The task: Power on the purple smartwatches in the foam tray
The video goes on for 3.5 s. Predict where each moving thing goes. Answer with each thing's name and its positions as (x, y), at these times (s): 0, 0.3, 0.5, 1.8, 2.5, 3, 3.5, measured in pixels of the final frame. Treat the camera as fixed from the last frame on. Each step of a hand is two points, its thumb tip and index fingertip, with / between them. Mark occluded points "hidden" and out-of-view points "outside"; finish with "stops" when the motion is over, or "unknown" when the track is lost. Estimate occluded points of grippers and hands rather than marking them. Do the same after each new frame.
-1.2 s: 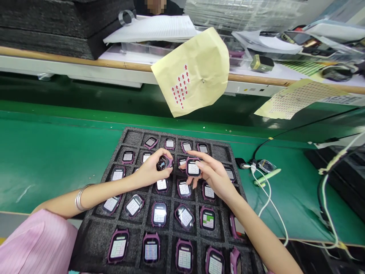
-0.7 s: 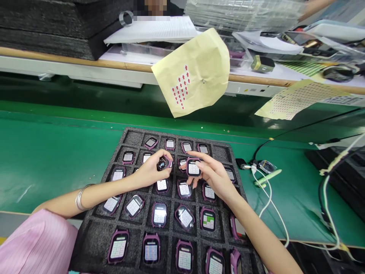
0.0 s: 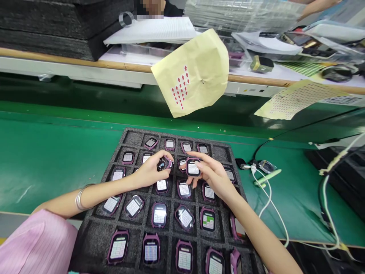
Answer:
purple smartwatch: (164, 163) (163, 162) (164, 162) (171, 163) (170, 160) (168, 159) (166, 151)
purple smartwatch: (193, 167) (193, 167) (192, 167) (196, 162) (195, 163) (193, 162) (190, 153)
left hand: (168, 168)/(172, 160) (168, 168)/(171, 160) (167, 168)/(171, 159) (170, 167)/(178, 151) (175, 161)/(177, 151) (174, 160)/(176, 150) (170, 149)/(172, 143)
right hand: (195, 162)/(187, 152) (194, 162)/(187, 152) (194, 162)/(186, 152) (197, 156)/(190, 148) (196, 157)/(189, 150) (195, 155)/(188, 148) (192, 147)/(185, 139)

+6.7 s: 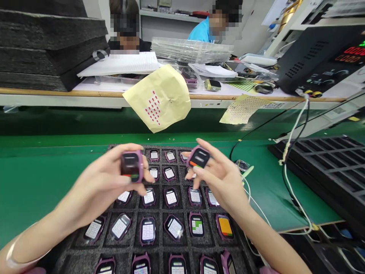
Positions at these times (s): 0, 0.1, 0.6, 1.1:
purple smartwatch: (132, 166) (146, 170) (157, 174) (154, 171)
purple smartwatch: (199, 158) (189, 160) (184, 166) (181, 167)
left hand: (141, 176)/(147, 153) (154, 178)/(156, 156) (163, 183)/(166, 162) (162, 177)/(164, 158)
right hand: (199, 167)/(200, 139) (187, 168)/(188, 142) (181, 166)/(178, 151) (179, 174)/(178, 151)

